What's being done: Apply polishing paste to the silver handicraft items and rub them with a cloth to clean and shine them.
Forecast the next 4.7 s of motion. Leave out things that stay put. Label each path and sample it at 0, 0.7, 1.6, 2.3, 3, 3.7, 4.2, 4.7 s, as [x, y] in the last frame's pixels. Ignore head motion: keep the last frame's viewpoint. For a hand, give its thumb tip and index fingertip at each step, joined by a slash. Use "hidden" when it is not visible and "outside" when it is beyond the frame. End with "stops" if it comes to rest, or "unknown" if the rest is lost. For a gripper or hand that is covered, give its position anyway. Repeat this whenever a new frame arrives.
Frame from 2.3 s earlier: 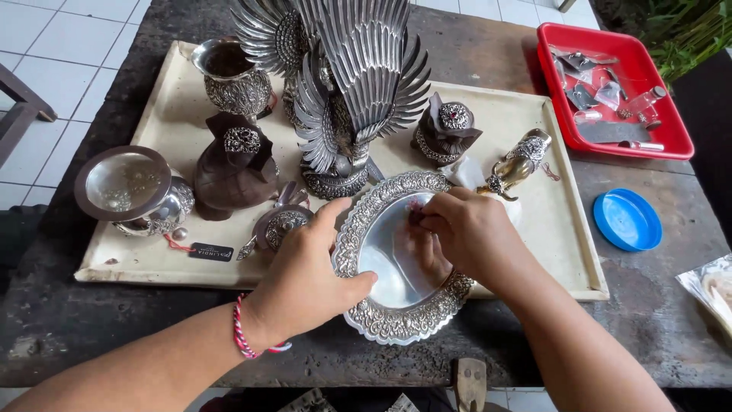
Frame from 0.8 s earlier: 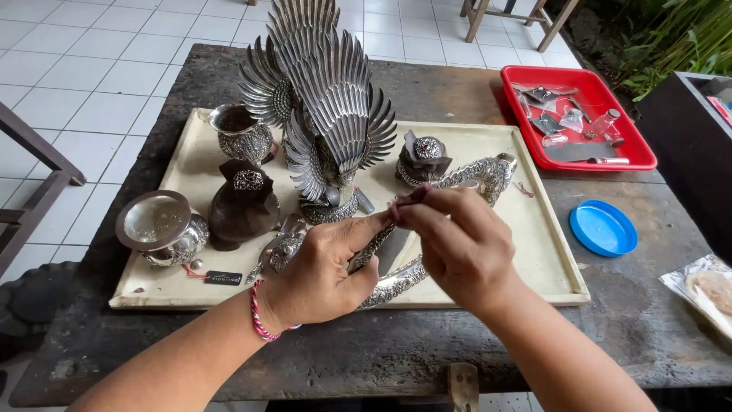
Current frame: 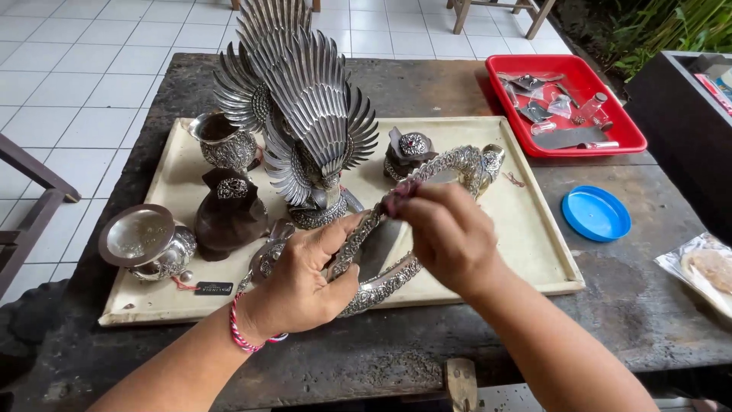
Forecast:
ornate round silver plate: [405, 231] [400, 231] [400, 231] [392, 231] [397, 227] [394, 234] [388, 228] [391, 228]
small maroon polishing cloth: [398, 199] [428, 166] [381, 208] [371, 214] [368, 222] [388, 207] [426, 167] [461, 151]
left hand: [355, 262]/[380, 215] [352, 259]/[379, 209] [351, 257]/[385, 212] [352, 250]/[387, 213] [355, 253]/[388, 214] [347, 255]/[383, 209] [335, 250]/[363, 208] [337, 249]/[365, 206]
right hand: [398, 202]/[390, 208] [423, 170]/[421, 174] [381, 214]/[368, 222] [377, 218]/[368, 227] [379, 228]/[366, 237] [392, 211]/[380, 221] [427, 170]/[429, 172] [458, 152]/[458, 150]

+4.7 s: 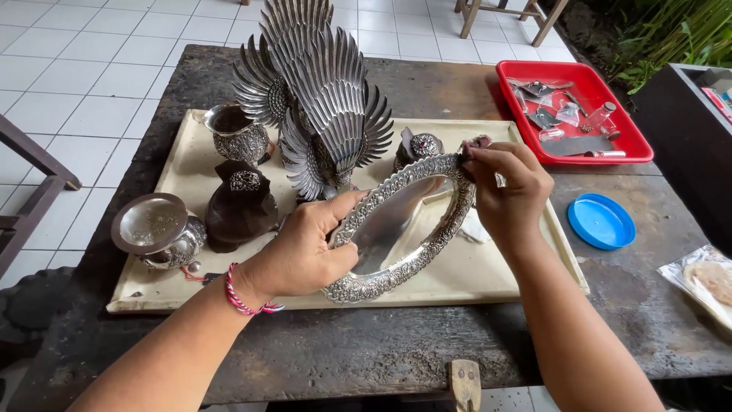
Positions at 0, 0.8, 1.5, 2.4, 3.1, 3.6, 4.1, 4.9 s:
ornate round silver plate: [400, 228] [391, 227] [389, 227] [384, 227] stops
small maroon polishing cloth: [472, 153] [447, 160] [362, 236] [406, 186] [358, 261] [353, 268] [367, 236] [368, 258]
left hand: [346, 247]/[375, 205] [338, 246]/[369, 199] [347, 244]/[373, 206] [341, 250]/[368, 196] [355, 226]/[363, 192] [355, 226]/[364, 204] [358, 228]/[358, 208] [349, 235]/[350, 195]
right hand: [469, 154]/[470, 152] [458, 160]/[452, 163] [366, 249]/[354, 253] [405, 193]/[403, 191] [360, 278]/[355, 275] [355, 269]/[346, 264] [370, 246]/[363, 246] [371, 273]/[371, 278]

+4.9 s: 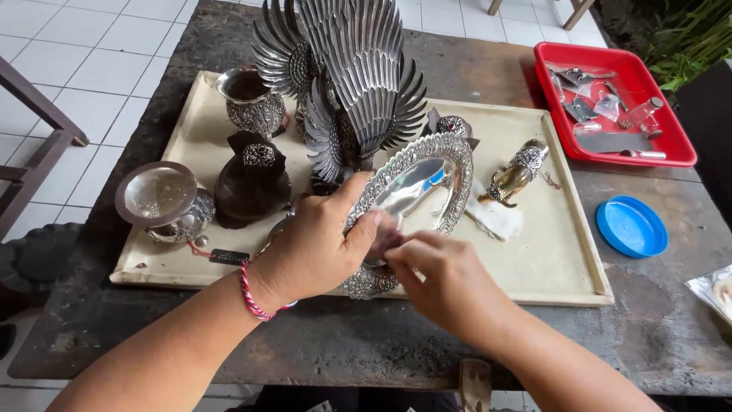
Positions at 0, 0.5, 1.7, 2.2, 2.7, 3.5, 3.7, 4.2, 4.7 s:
ornate round silver plate: [406, 214] [407, 214] [405, 212] [407, 213] [404, 216] [425, 217] stops
small maroon polishing cloth: [389, 244] [383, 214] [385, 214] [408, 174] [410, 208] [400, 197] [471, 150] [433, 180] [464, 153]
left hand: [372, 218]/[375, 175] [373, 220]/[378, 185] [367, 216]/[375, 183] [365, 219]/[377, 172] [365, 220]/[374, 177] [375, 243]/[400, 189] [378, 243]/[408, 196] [372, 248]/[408, 199] [372, 238]/[389, 196]
right hand: [391, 260]/[391, 265] [387, 237]/[374, 230] [390, 233]/[379, 230] [413, 187]/[400, 178] [420, 220]/[408, 227] [409, 218]/[393, 209] [477, 160]/[467, 156] [438, 204]/[422, 192] [468, 173]/[455, 160]

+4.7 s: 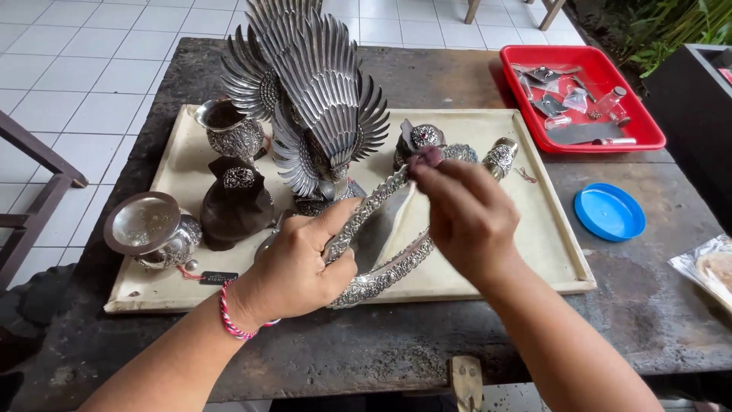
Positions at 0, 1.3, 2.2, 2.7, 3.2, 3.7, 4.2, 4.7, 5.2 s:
small maroon polishing cloth: [424, 161] [433, 156] [417, 162] [409, 161] [401, 168] [385, 191] [356, 225] [411, 159] [400, 163]
left hand: [349, 249]/[362, 208] [341, 245]/[361, 201] [337, 247]/[357, 204] [343, 246]/[363, 198] [347, 255]/[370, 210] [354, 265]/[377, 211] [347, 260]/[369, 205] [347, 256]/[369, 202] [342, 253]/[359, 201]
right hand: [430, 179]/[417, 168] [444, 171]/[426, 164] [409, 181]/[397, 174] [416, 181]/[395, 175] [417, 183]/[399, 177] [392, 208]/[366, 206] [367, 238]/[348, 247] [426, 165]/[413, 164] [395, 182]/[383, 174]

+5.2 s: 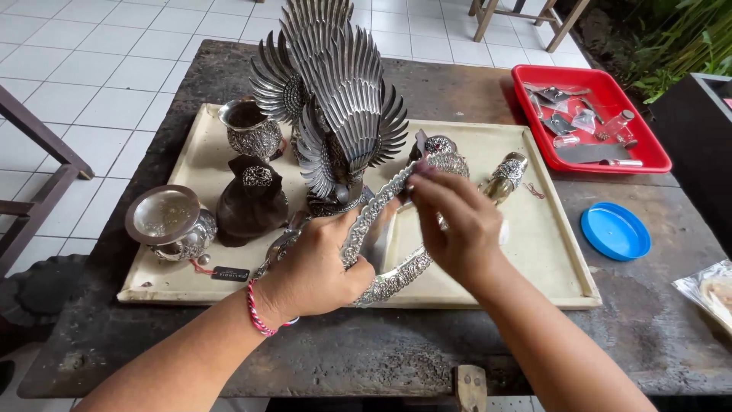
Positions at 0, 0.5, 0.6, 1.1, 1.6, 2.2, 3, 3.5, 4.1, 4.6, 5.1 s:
small maroon polishing cloth: [420, 172] [439, 155] [460, 157] [441, 155] [400, 193] [421, 194] [441, 197] [409, 234] [369, 233] [423, 194] [374, 220]
left hand: [357, 256]/[376, 206] [351, 254]/[370, 207] [355, 255]/[375, 203] [352, 256]/[370, 205] [356, 258]/[375, 206] [351, 255]/[366, 209] [356, 225]/[363, 223] [353, 224]/[357, 218] [358, 225]/[362, 220] [360, 229]/[359, 222] [356, 239]/[361, 223]
right hand: [413, 189]/[402, 181] [442, 169]/[434, 159] [470, 162]/[468, 149] [440, 172]/[438, 159] [395, 204]/[387, 204] [419, 202]/[413, 192] [445, 212]/[443, 206] [415, 255]/[414, 256] [367, 248]/[359, 250] [423, 205]/[422, 206] [373, 235]/[363, 228]

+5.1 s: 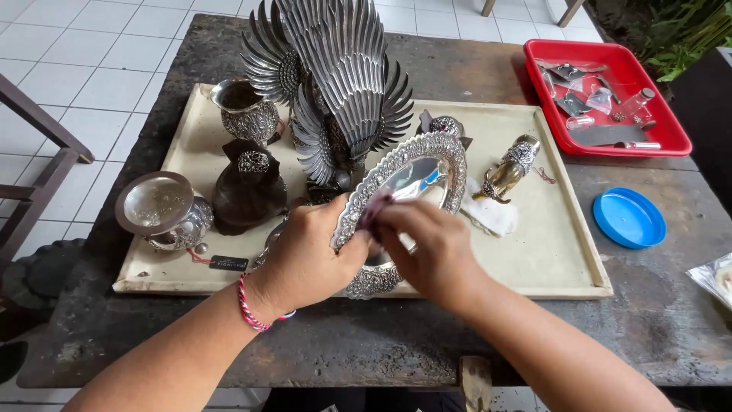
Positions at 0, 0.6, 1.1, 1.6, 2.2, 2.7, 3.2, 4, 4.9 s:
ornate round silver plate: [399, 214] [423, 222] stops
small maroon polishing cloth: [376, 209] [422, 184] [457, 162] [423, 189] [465, 155] [456, 162] [453, 158] [424, 173] [429, 175]
left hand: [357, 229]/[363, 212] [382, 238]/[396, 214] [378, 243]/[396, 210] [378, 240]/[394, 209] [371, 240]/[387, 211] [378, 243]/[393, 211] [371, 236]/[385, 213] [365, 235]/[381, 211] [375, 234]/[389, 211]
right hand: [376, 225]/[364, 218] [419, 196]/[411, 193] [463, 167]/[454, 167] [424, 197]/[410, 199] [478, 162]/[471, 161] [452, 173]/[446, 171] [455, 172]/[446, 174] [420, 188]/[413, 187] [427, 184]/[421, 186]

